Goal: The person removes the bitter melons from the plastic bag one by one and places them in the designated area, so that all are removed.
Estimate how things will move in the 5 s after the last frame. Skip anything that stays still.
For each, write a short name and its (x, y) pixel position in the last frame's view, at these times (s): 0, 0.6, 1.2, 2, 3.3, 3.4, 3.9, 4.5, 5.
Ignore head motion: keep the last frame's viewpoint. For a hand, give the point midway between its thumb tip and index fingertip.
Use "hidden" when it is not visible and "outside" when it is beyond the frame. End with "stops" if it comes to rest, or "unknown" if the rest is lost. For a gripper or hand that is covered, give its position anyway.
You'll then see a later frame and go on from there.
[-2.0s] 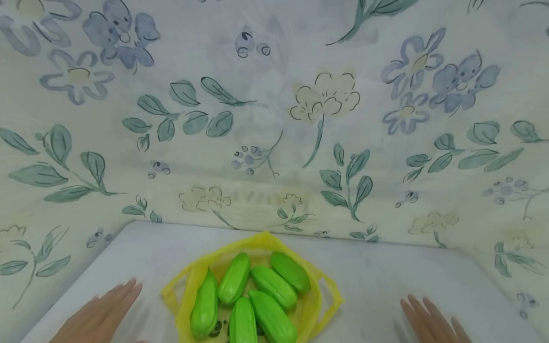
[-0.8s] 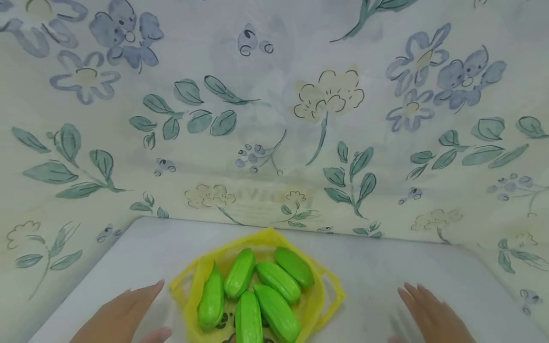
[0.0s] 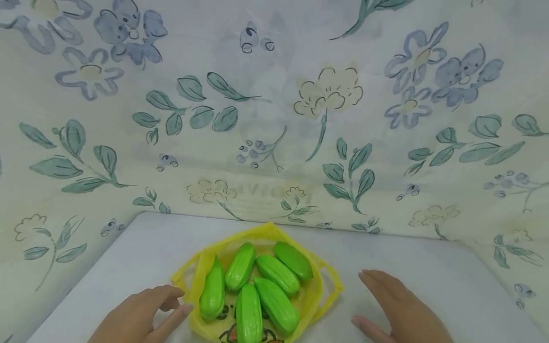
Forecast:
green bitter melon: (277, 306) (277, 306) (277, 306) (276, 302) (284, 288) (287, 288) (309, 284) (324, 276) (328, 277)
left hand: (178, 301) (181, 308) (180, 310) (183, 307) (182, 314) (181, 315) stops
right hand: (338, 294) (300, 296) (269, 310) (265, 314) (283, 299) (285, 298) (304, 289) (319, 282) (323, 284)

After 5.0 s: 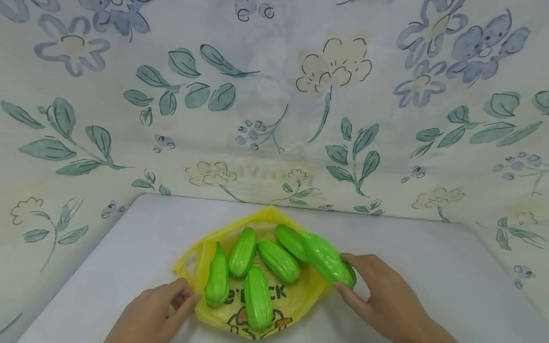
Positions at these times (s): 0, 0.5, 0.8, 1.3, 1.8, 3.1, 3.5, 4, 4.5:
green bitter melon: (329, 261) (333, 259) (337, 257) (343, 256) (347, 255) (357, 246) stops
right hand: (323, 269) (328, 268) (331, 268) (337, 268) (341, 266) (351, 254) stops

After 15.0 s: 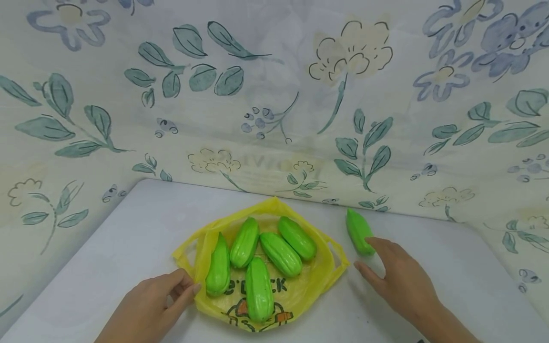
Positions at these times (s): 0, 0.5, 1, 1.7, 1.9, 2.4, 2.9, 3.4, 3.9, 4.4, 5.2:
right hand: (345, 250) (342, 253) (341, 256) (339, 259) (338, 260) (336, 261) (331, 264) (324, 267) (318, 271) (313, 273) (306, 275)

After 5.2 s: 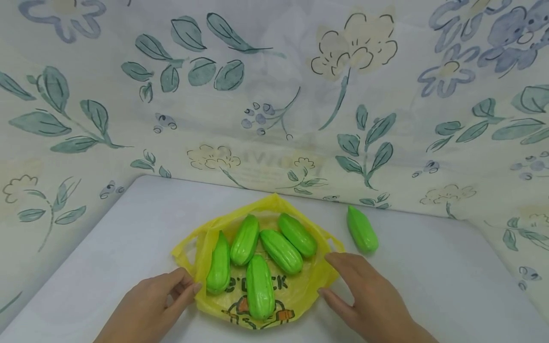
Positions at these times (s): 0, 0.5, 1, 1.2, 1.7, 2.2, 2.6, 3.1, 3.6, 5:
right hand: (307, 273) (307, 274) (306, 274) (306, 275) (303, 276) (295, 277) (291, 280) (284, 282) (277, 286) (260, 297)

